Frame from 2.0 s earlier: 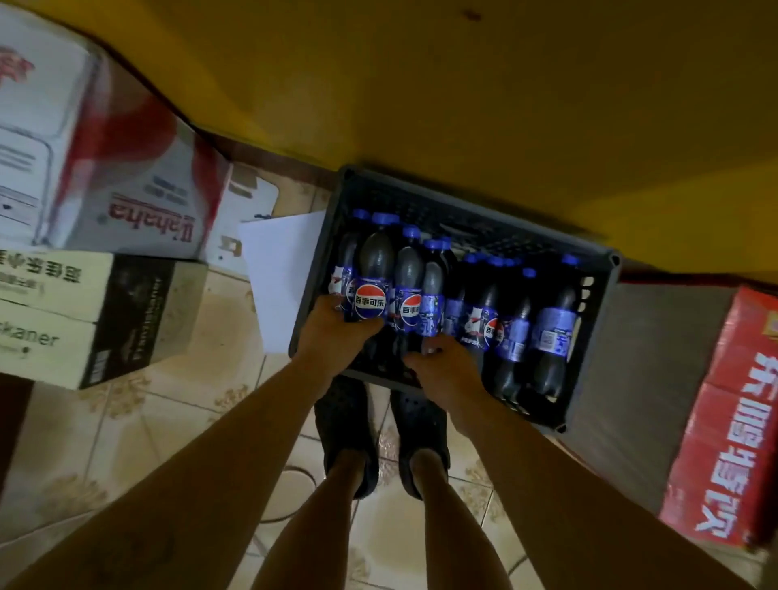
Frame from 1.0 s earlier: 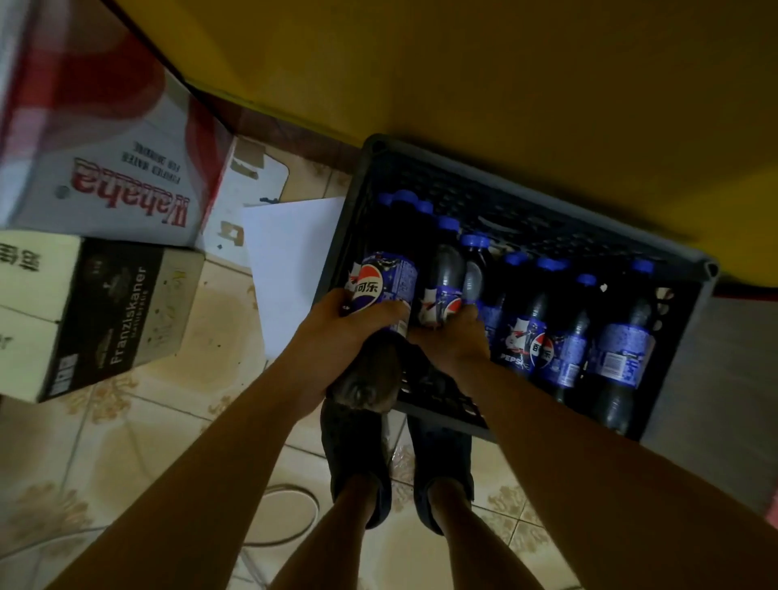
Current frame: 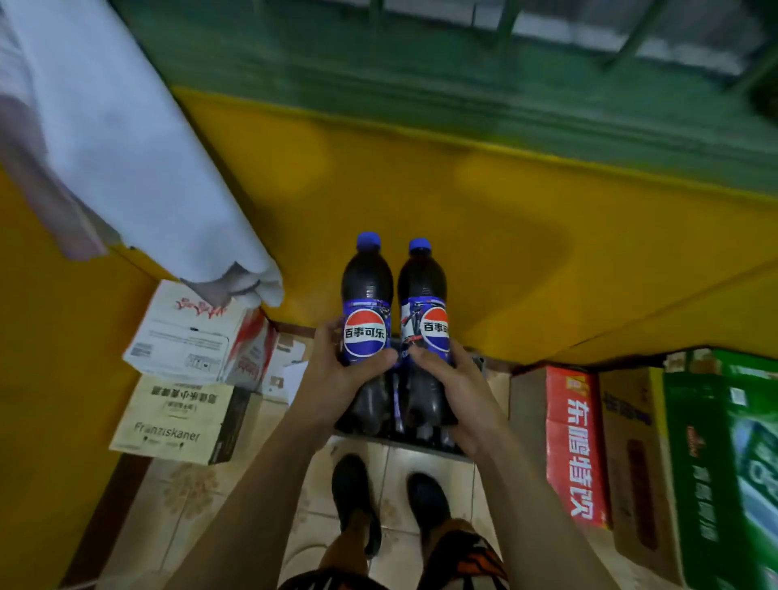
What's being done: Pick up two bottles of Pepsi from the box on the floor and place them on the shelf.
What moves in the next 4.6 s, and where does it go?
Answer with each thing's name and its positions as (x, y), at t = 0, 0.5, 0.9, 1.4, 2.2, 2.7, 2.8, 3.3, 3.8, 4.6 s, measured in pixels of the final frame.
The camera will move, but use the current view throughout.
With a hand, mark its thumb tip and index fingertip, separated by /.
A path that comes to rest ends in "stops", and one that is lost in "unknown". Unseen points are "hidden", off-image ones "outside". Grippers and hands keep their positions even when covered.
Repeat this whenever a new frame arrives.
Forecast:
Pepsi bottle with blue cap: (366, 331) (459, 350) outside hidden hidden hidden hidden hidden hidden hidden
Pepsi bottle with blue cap: (424, 331) (542, 316) (554, 511) hidden hidden hidden hidden hidden hidden hidden
left hand: (390, 360)/(358, 323) (539, 412)/(416, 328) outside unknown
right hand: (406, 355)/(413, 339) (539, 408)/(532, 317) outside/(528, 457) unknown

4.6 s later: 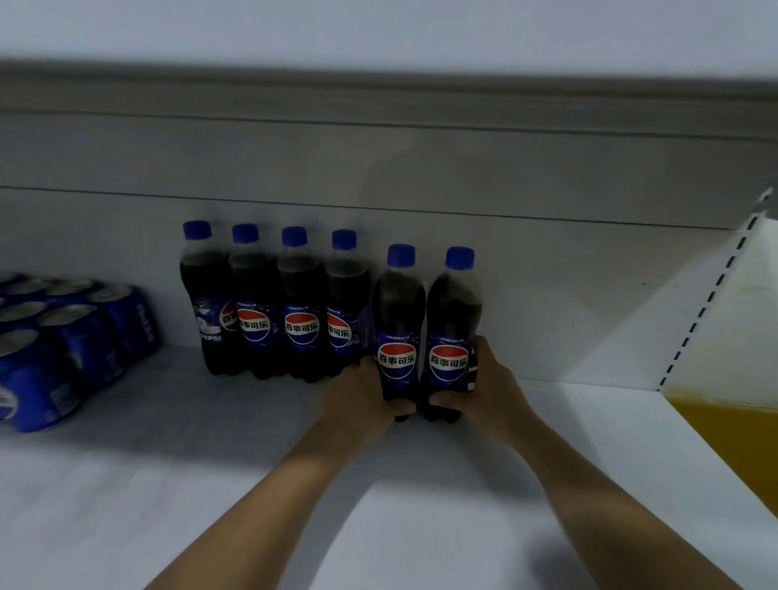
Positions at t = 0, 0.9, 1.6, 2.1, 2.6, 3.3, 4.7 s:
Pepsi bottle with blue cap: (397, 341) (395, 318) (390, 320) (390, 320) hidden hidden hidden
Pepsi bottle with blue cap: (451, 343) (441, 320) (434, 324) (434, 324) hidden hidden hidden
left hand: (414, 403)/(377, 364) (412, 374)/(376, 367) (453, 442)/(443, 403) outside unknown
right hand: (428, 401)/(452, 341) (414, 366)/(464, 332) (476, 443)/(490, 413) outside unknown

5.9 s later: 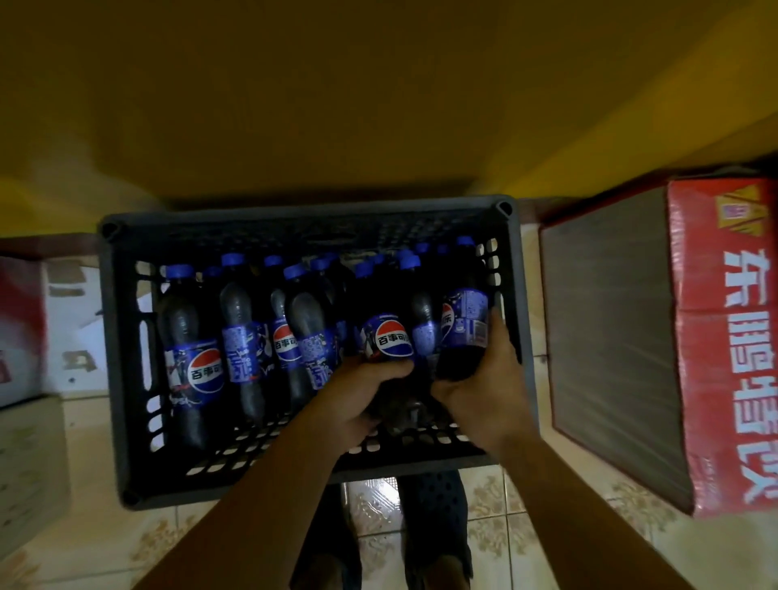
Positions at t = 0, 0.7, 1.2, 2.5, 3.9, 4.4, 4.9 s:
Pepsi bottle with blue cap: (387, 338) (365, 375) hidden hidden hidden hidden hidden
Pepsi bottle with blue cap: (466, 316) (459, 356) hidden hidden hidden hidden hidden
left hand: (412, 371)/(403, 360) (384, 437)/(406, 396) unknown
right hand: (430, 388)/(471, 314) (426, 409)/(454, 363) unknown

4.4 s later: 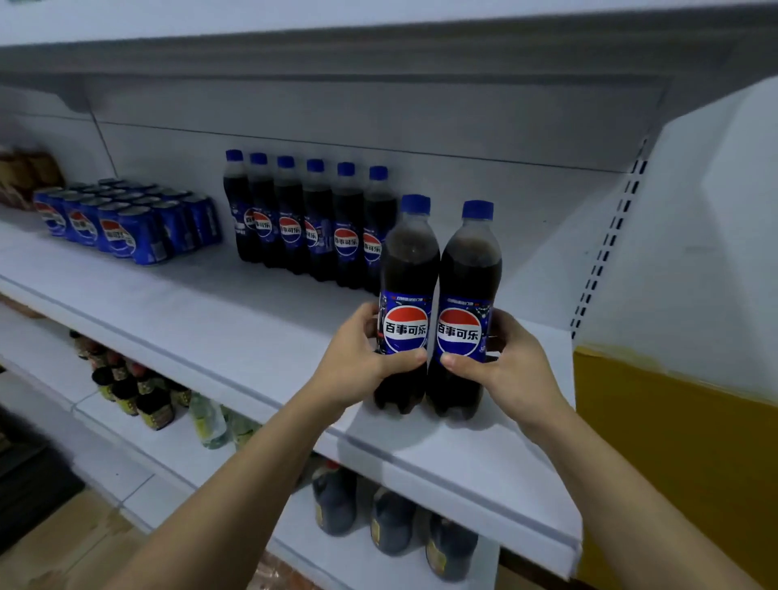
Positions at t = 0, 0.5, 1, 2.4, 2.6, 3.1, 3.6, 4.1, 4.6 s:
Pepsi bottle with blue cap: (406, 311) (411, 267) (412, 247) (406, 245) (406, 245) hidden hidden hidden hidden
Pepsi bottle with blue cap: (464, 316) (454, 273) (452, 257) (437, 251) (437, 251) hidden hidden hidden hidden
left hand: (422, 357)/(400, 310) (419, 304)/(403, 265) (417, 279)/(390, 269) (476, 399)/(488, 367) (595, 568)/(611, 514) unknown
right hand: (439, 356)/(470, 308) (429, 305)/(460, 267) (425, 285)/(460, 257) (486, 410)/(522, 391) (617, 586)/(679, 574) unknown

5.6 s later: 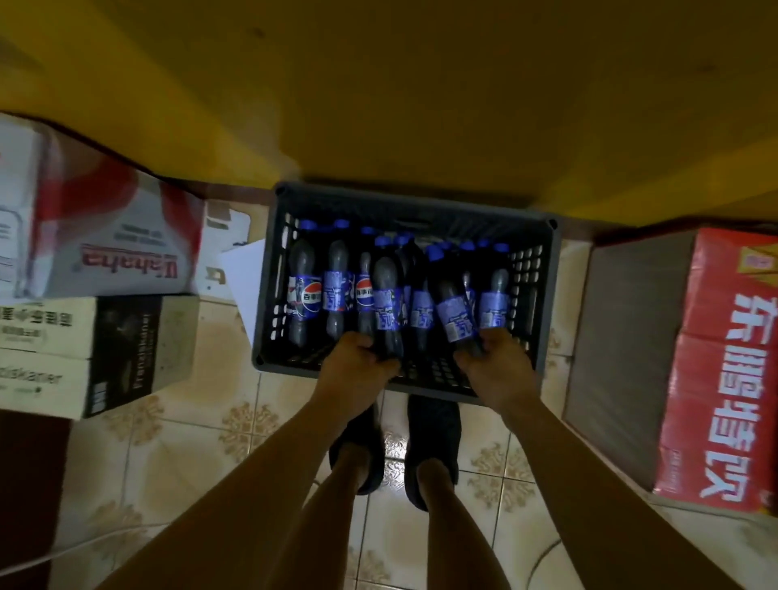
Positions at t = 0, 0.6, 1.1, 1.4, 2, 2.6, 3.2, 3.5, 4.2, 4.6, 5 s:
Pepsi bottle with blue cap: (453, 313) (450, 307) (458, 313) (470, 324) hidden hidden hidden hidden hidden hidden hidden
left hand: (396, 361)/(377, 346) (420, 323)/(369, 303) (412, 312)/(415, 314) (395, 354)/(404, 331) unknown
right hand: (453, 352)/(469, 340) (434, 337)/(477, 317) (446, 320)/(449, 317) (474, 345)/(464, 320) unknown

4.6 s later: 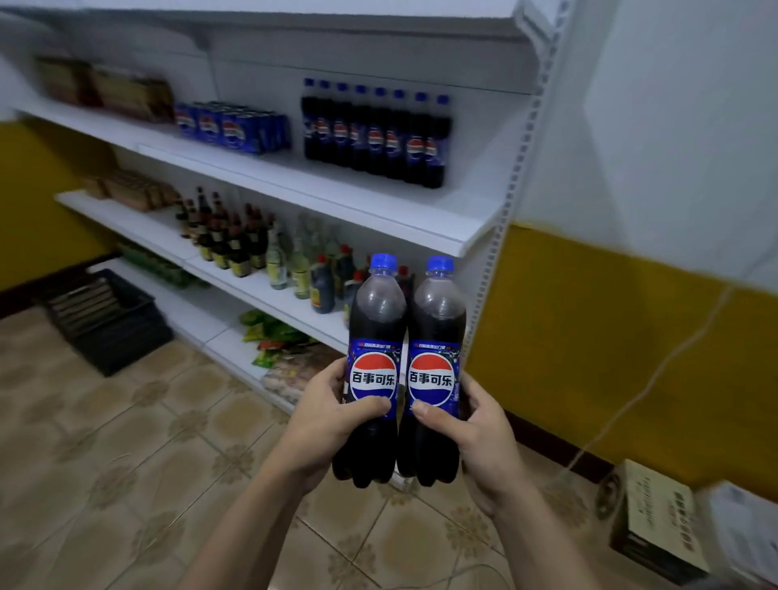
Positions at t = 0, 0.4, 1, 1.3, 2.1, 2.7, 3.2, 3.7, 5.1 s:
Pepsi bottle with blue cap: (374, 371) (273, 323) (273, 223) (250, 202) (190, 149) (251, 117) (280, 119) (291, 118) (263, 102)
Pepsi bottle with blue cap: (434, 372) (324, 311) (306, 217) (281, 198) (212, 145) (273, 119) (296, 118) (304, 119) (275, 105)
left hand: (386, 407)/(377, 366) (292, 357)/(292, 326) (284, 247)/(276, 234) (262, 225)/(256, 213) (202, 170)/(212, 160) (260, 142)/(262, 121) (286, 143)/(285, 120) (296, 139)/(300, 119) (285, 154)/(293, 140)
right hand: (410, 411)/(422, 367) (315, 347)/(327, 316) (297, 244)/(303, 229) (278, 227)/(284, 213) (216, 172)/(230, 161) (270, 142)/(284, 133) (292, 141)/(305, 124) (302, 143)/(321, 130) (292, 159)/(311, 150)

